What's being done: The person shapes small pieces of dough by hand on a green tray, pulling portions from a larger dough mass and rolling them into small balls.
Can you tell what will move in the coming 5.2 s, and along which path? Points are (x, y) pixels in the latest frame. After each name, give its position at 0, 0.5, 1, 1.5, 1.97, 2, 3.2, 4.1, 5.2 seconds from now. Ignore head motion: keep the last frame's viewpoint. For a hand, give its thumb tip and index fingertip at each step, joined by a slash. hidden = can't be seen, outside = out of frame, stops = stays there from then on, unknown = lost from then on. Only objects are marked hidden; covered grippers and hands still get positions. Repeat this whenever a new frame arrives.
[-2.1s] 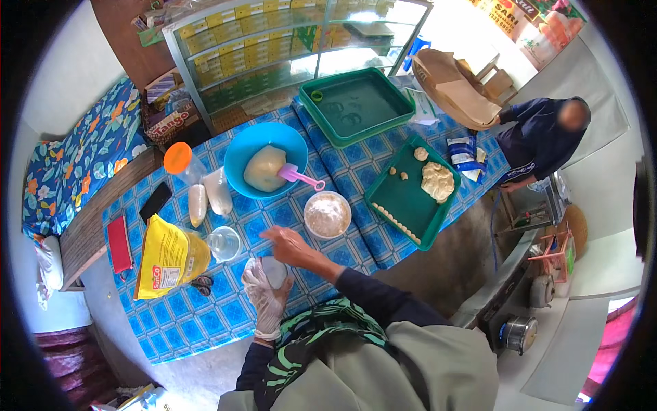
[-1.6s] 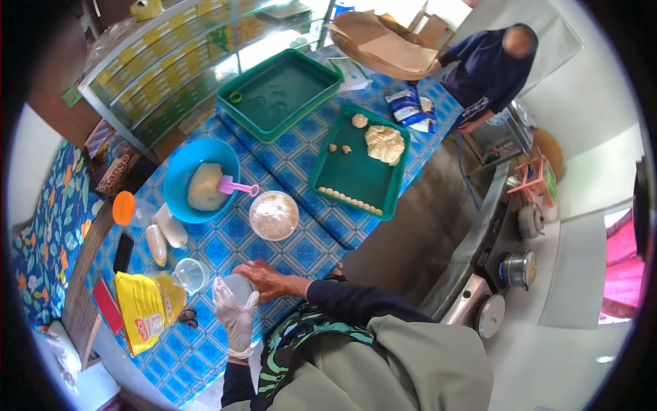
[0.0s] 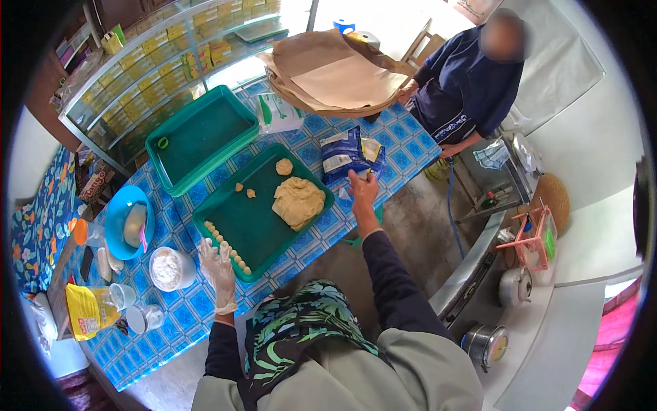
dark blue flour bag: (341, 154) (351, 159) (321, 211) (241, 348) (158, 366) (153, 365) (110, 333) stops
white, blue and yellow packet: (371, 157) (371, 157) (371, 157) (359, 160) (369, 178) (362, 181) (150, 343) (139, 349) (127, 325)
left hand: (224, 244)/(206, 237) (296, 220)/(302, 216) (300, 222)/(315, 215) (239, 363)/(234, 349) (159, 384)/(155, 374) (153, 381)/(150, 372) (137, 363)/(148, 360) (138, 360)/(136, 359) (116, 306)/(113, 302)
right hand: (349, 171)/(360, 170) (362, 149)/(367, 150) (385, 174)/(383, 171) (369, 173)/(366, 158) (384, 190)/(377, 181) (382, 194)/(375, 186) (156, 345)/(155, 318) (150, 350)/(146, 333) (194, 309)/(197, 304)

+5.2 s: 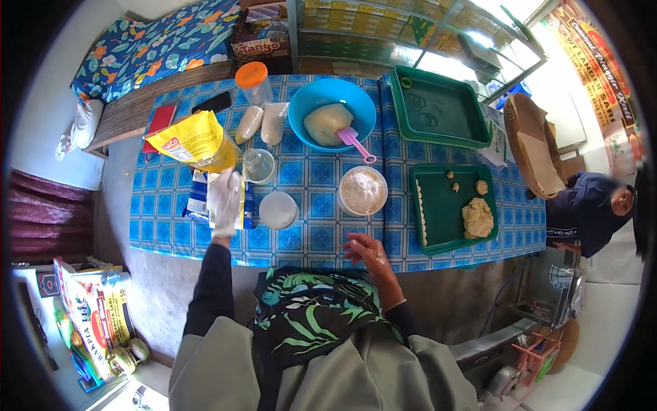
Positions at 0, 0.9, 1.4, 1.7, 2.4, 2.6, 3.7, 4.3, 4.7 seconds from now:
clear plastic jar with white lid: (278, 211) (278, 211) (198, 202) (154, 183) (171, 181) stops
small dough ball: hidden hidden hidden hidden hidden hidden (484, 230) (498, 223) (485, 216)
left hand: (239, 177)/(233, 169) (297, 231)/(273, 186) (194, 206)/(166, 183) (154, 178)/(144, 167) (260, 221)/(265, 207) (412, 246)/(414, 245) (472, 225)/(472, 220) (485, 224)/(487, 224) (466, 219)/(466, 215)
right hand: (352, 241)/(347, 236) (319, 240)/(317, 235) (340, 253)/(337, 248) (330, 248)/(331, 243) (467, 253)/(467, 250) (486, 222)/(487, 218) (495, 226)/(492, 228) (505, 220)/(503, 218) (481, 198)/(481, 196)

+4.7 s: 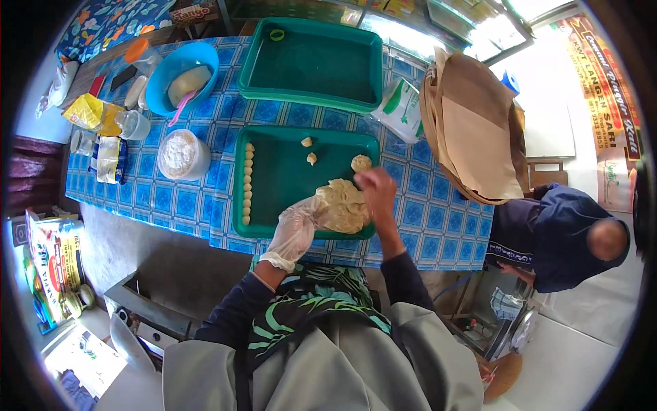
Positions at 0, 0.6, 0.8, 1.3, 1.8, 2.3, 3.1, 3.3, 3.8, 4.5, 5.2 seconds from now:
small dough ball: (341, 206) (307, 186) (307, 182) (303, 192) (301, 193) (296, 194) (259, 141) (254, 139) stops
left hand: (312, 204)/(319, 199) (303, 191)/(303, 183) (301, 188)/(302, 182) (304, 196)/(307, 189) (300, 191)/(303, 189) (295, 191)/(296, 184) (205, 223)/(201, 209) (186, 240)/(185, 229) (183, 225)/(188, 218) (200, 201)/(206, 193) (201, 207)/(209, 201)
right hand: (358, 181)/(359, 179) (361, 161)/(363, 157) (326, 177)/(324, 175) (310, 189)/(311, 187) (308, 195)/(308, 191) (311, 194)/(309, 187) (267, 143)/(267, 136) (271, 136)/(267, 131) (272, 146)/(271, 136) (265, 203)/(267, 187) (267, 215)/(264, 201)

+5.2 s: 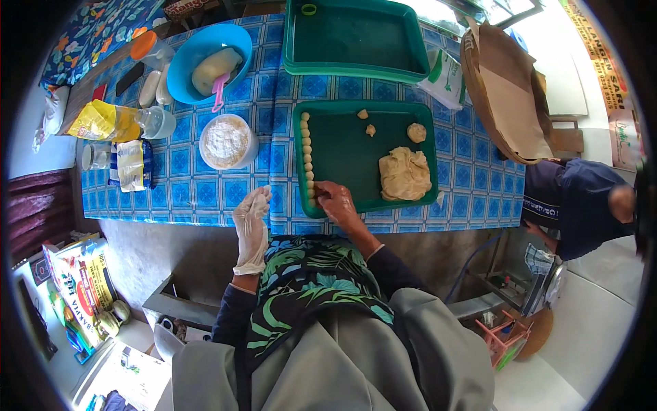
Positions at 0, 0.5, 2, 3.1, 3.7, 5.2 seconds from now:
small dough ball: hidden hidden hidden (431, 170) (396, 162) (386, 172)
left hand: (260, 195)/(264, 187) (254, 196)/(260, 189) (304, 187)/(313, 181) (417, 162)/(421, 155) (392, 164)/(392, 156) (385, 169)/(381, 162)
right hand: (325, 192)/(319, 179) (320, 133)/(314, 120) (392, 177)/(388, 164) (439, 171)/(436, 166) (413, 131)/(414, 130) (407, 180)/(408, 175)

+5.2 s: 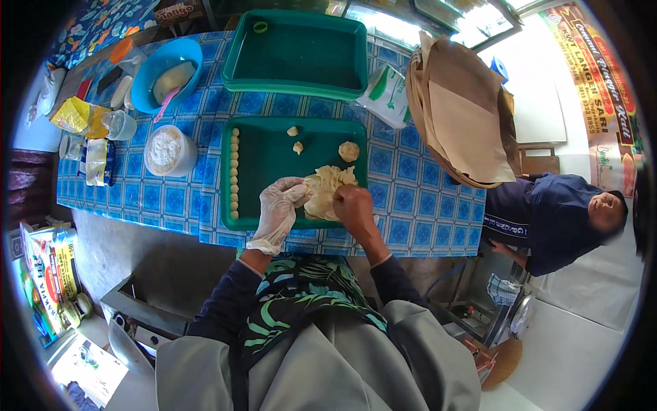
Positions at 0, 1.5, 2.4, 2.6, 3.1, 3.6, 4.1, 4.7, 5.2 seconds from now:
small dough ball: (306, 190) hidden hidden hidden (277, 193) (256, 192) (240, 217) stops
left hand: (304, 187)/(303, 179) (290, 195)/(299, 182) (282, 187)/(284, 186) (282, 194)/(285, 192) (273, 182)/(285, 178) (255, 178)/(264, 187) (185, 165)/(199, 166) (308, 204)/(313, 211) (335, 201)/(342, 200)
right hand: (334, 200)/(336, 195) (309, 193)/(312, 187) (293, 194)/(294, 185) (284, 199)/(285, 190) (337, 199)/(336, 193) (272, 191)/(272, 183) (251, 213)/(245, 208) (339, 197)/(344, 190) (341, 203)/(342, 196)

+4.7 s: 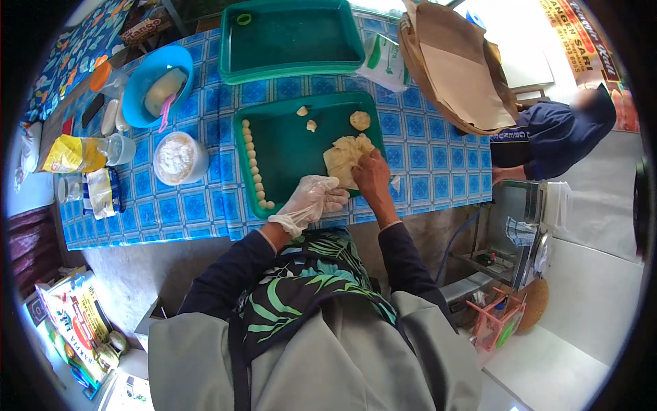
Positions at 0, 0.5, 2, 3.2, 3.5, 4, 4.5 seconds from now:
small dough piece: hidden hidden (341, 138) (335, 155) (340, 159) (342, 151) (355, 148)
left hand: (334, 178)/(339, 184) (356, 171)/(362, 168) (333, 140)/(332, 135) (327, 155)/(325, 148) (330, 155)/(329, 150) (338, 150)/(342, 143) (351, 154)/(354, 148)
right hand: (357, 167)/(361, 158) (360, 172)/(360, 165) (355, 118)/(357, 119) (359, 171)/(360, 166) (351, 163)/(350, 160) (343, 152)/(342, 147) (356, 156)/(357, 149)

